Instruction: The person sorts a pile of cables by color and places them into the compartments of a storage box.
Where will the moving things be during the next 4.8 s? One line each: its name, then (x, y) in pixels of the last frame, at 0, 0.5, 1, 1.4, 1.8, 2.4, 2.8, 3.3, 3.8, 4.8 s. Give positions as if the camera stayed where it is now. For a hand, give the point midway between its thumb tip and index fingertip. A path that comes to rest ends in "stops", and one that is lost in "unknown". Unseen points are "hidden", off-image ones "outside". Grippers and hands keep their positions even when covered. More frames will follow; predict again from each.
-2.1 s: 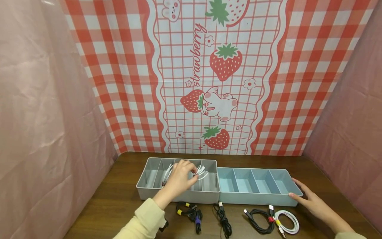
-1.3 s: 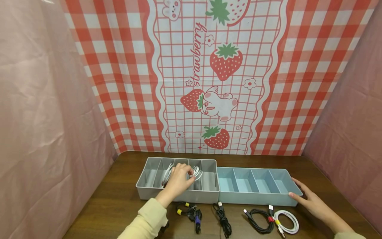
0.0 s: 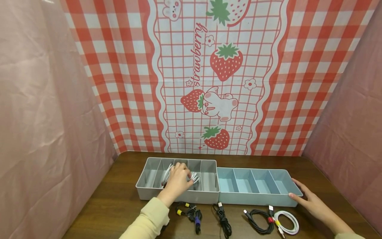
left hand: (196, 179) (195, 180) (198, 180) (203, 180) (209, 181) (219, 180) (227, 182) (239, 190) (255, 202) (280, 216)

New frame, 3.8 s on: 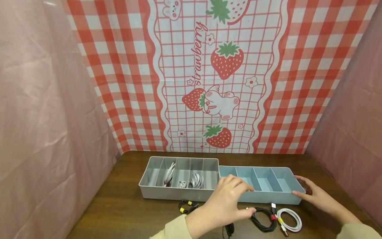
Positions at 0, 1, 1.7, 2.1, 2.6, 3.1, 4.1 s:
left hand: (257, 200) (282, 214) (290, 220) (292, 225) (293, 228) (290, 232) (286, 231)

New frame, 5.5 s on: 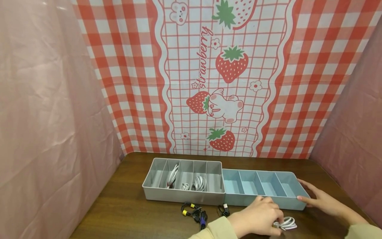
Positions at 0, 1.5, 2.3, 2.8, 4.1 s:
white cable with yellow tie: (285, 224) (277, 207) (267, 194) (260, 187) (225, 163)
left hand: (283, 228) (275, 213) (264, 199) (256, 191) (225, 169)

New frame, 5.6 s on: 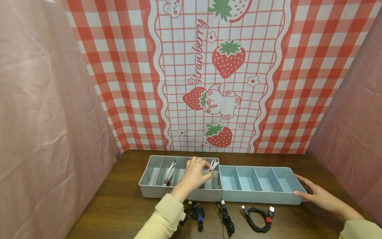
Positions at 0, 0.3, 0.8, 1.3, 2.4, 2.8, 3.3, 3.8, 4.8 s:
white cable with yellow tie: (213, 166) (213, 170) (214, 172) (213, 176) (212, 180) stops
left hand: (215, 170) (215, 173) (216, 175) (216, 178) (215, 173) (216, 171) (214, 169) (205, 165) (174, 162)

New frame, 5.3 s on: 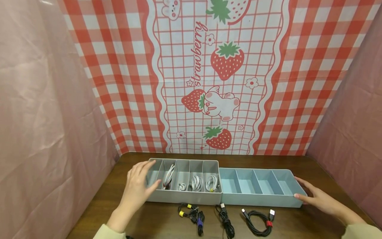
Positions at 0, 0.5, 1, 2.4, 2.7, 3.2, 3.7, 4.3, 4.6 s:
left hand: (162, 170) (157, 175) (155, 177) stops
right hand: (297, 184) (298, 184) (298, 184) (299, 185) (299, 183) (293, 180) (283, 188) (274, 200) (269, 206)

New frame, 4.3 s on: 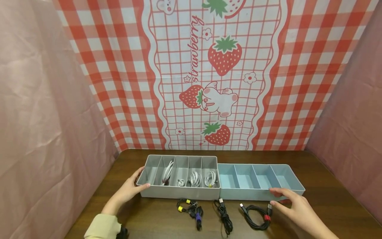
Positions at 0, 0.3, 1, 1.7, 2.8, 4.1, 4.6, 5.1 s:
black cable with red tie: (257, 216) (257, 216) (257, 216) (256, 217) (257, 219) (256, 199) (254, 190) (248, 181)
right hand: (272, 195) (267, 201) (259, 208) (258, 210) (258, 209) (258, 193) (257, 183) (250, 172)

